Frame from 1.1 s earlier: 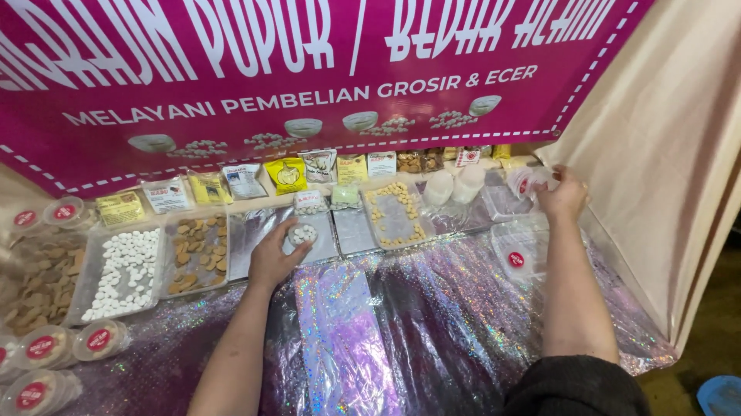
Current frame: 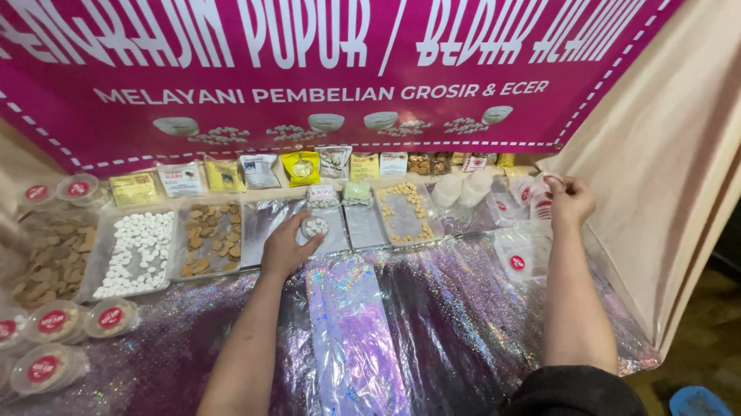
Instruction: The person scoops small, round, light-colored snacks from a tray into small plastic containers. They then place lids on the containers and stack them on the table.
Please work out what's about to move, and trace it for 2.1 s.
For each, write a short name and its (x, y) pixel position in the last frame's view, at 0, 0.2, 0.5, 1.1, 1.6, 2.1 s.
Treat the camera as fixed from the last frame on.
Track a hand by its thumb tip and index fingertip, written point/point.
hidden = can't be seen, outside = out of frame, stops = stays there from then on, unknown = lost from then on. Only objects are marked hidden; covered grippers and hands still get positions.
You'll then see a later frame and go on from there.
clear round lid with red label: (550, 185) (536, 163) (448, 156) (332, 222) (322, 225) (323, 217)
right hand: (551, 177)/(559, 176) (542, 165)/(543, 159) (455, 154)/(462, 145) (336, 216)/(343, 213) (331, 215)/(336, 215) (334, 214)/(333, 216)

